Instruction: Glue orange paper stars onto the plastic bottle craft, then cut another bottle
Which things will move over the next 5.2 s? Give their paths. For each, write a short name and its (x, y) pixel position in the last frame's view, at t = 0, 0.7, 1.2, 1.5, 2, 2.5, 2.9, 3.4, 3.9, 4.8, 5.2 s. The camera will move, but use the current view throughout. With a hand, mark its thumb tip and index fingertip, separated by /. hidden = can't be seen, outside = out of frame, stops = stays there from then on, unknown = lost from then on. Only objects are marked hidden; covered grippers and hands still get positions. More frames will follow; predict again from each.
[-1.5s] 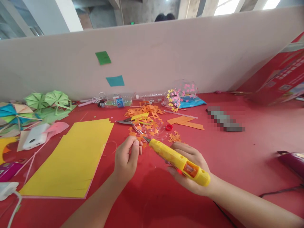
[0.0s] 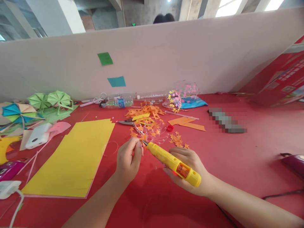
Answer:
yellow hot glue gun: (174, 163) (173, 162) (154, 180) (154, 180) (159, 178) stops
orange paper star: (143, 142) (142, 142) (136, 143) (154, 152) (162, 161) (165, 144) (161, 147) (161, 149) (161, 147) (160, 146) (151, 147)
left hand: (139, 142)/(141, 153) (139, 144)/(142, 153) (131, 139)/(136, 148) (151, 151)/(152, 163) (158, 157)/(157, 170) (157, 153)/(158, 147) (155, 147)/(158, 143) (155, 149)/(160, 144) (156, 148)/(161, 145) (156, 148)/(159, 143) (153, 147)/(157, 137)
right hand: (164, 167)/(177, 174) (166, 164)/(177, 170) (158, 186)/(160, 179) (161, 178)/(158, 171) (167, 163)/(164, 165) (169, 142)/(166, 145) (166, 147)/(163, 148) (166, 148)/(164, 148) (165, 146)/(162, 146) (168, 144)/(165, 140) (173, 138)/(169, 136)

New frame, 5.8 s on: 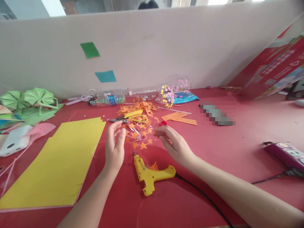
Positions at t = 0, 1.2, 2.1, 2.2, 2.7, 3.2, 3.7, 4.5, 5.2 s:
yellow hot glue gun: (149, 176) (149, 176) (149, 176) (149, 176) (146, 176) (160, 163) (165, 157) stops
orange paper star: hidden (165, 136) (155, 159) (155, 159) (128, 139) (118, 130) (133, 138) (134, 138) (129, 138)
left hand: (124, 130)/(122, 124) (135, 143)/(134, 149) (154, 161)/(155, 167) (154, 160)/(155, 167) (124, 140)/(127, 145) (116, 133)/(120, 138) (132, 141)/(134, 147) (132, 140)/(134, 144) (128, 141)/(131, 145)
right hand: (163, 136)/(155, 133) (165, 137)/(164, 137) (159, 158)/(158, 162) (159, 157)/(158, 162) (157, 182)/(151, 171) (157, 168)/(158, 165) (157, 164)/(168, 167) (157, 162)/(168, 166) (159, 160)/(169, 165)

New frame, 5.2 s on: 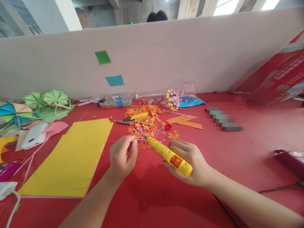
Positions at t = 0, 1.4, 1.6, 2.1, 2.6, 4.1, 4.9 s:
yellow hot glue gun: (169, 156) (158, 175) stops
orange paper star: (136, 138) (163, 148) (160, 148) (158, 149) (158, 148) (156, 145) (155, 144)
left hand: (135, 141)/(138, 145) (152, 151)/(154, 143) (152, 148)/(155, 141) (151, 147)/(155, 144) (152, 147)/(157, 146) (150, 146)/(154, 143) (150, 146)/(154, 142)
right hand: (164, 160)/(173, 165) (169, 148)/(165, 151) (165, 146)/(162, 150) (163, 148)/(160, 151) (164, 150)/(160, 150) (165, 148)/(158, 147) (159, 146)/(157, 145)

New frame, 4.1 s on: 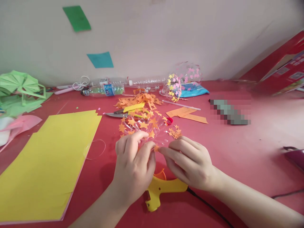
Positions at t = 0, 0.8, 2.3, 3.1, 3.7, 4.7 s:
left hand: (148, 149)/(153, 146) (147, 150)/(153, 144) (109, 124)/(97, 119) (119, 123)/(118, 121) (125, 127)/(122, 123) (127, 129)/(120, 122)
right hand: (167, 153)/(159, 152) (159, 150)/(157, 147) (175, 135)/(165, 128) (167, 144)/(161, 141) (149, 165)/(141, 152) (177, 134)/(176, 134)

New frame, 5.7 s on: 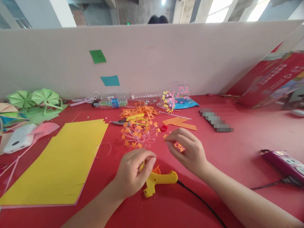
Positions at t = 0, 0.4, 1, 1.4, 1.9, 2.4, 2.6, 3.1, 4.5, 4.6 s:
yellow hot glue gun: (154, 180) (154, 180) (150, 179) (158, 164) (165, 156) (165, 155) (165, 155) (165, 155) (155, 180) (155, 180)
orange paper star: (165, 137) (154, 156) (124, 134) (125, 132) (135, 140) (135, 140) (135, 140) (134, 139) (154, 162) (154, 162)
left hand: (153, 158)/(156, 160) (152, 158)/(153, 164) (123, 136)/(124, 140) (124, 135)/(125, 140) (133, 141)/(134, 147) (132, 141)/(133, 148) (133, 142)/(133, 148) (133, 142)/(133, 149) (150, 160)/(148, 168) (150, 162)/(149, 168)
right hand: (169, 140)/(165, 143) (159, 155)/(154, 158) (162, 182)/(154, 174) (158, 167)/(156, 163) (158, 163)/(165, 165) (158, 162)/(167, 165) (158, 162)/(168, 166) (157, 162)/(167, 165) (160, 160)/(154, 161) (158, 160)/(155, 161)

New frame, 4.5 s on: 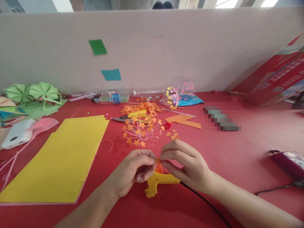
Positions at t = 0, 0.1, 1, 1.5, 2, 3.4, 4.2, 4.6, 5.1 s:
orange paper star: (158, 162) (158, 162) (155, 148) (155, 147) (155, 146) (153, 144) stops
left hand: (155, 160)/(152, 168) (154, 162)/(153, 169) (149, 146)/(153, 143) (150, 146)/(154, 145) (149, 147)/(154, 143) (148, 145)/(152, 141) (149, 147)/(153, 141) (149, 142)/(152, 141) (150, 142)/(153, 141)
right hand: (165, 160)/(159, 162) (163, 160)/(160, 162) (161, 149)/(159, 151) (161, 148)/(158, 149) (160, 146)/(159, 148) (159, 147)/(154, 143) (154, 148)/(158, 148) (155, 144)/(158, 147) (156, 144)/(157, 147)

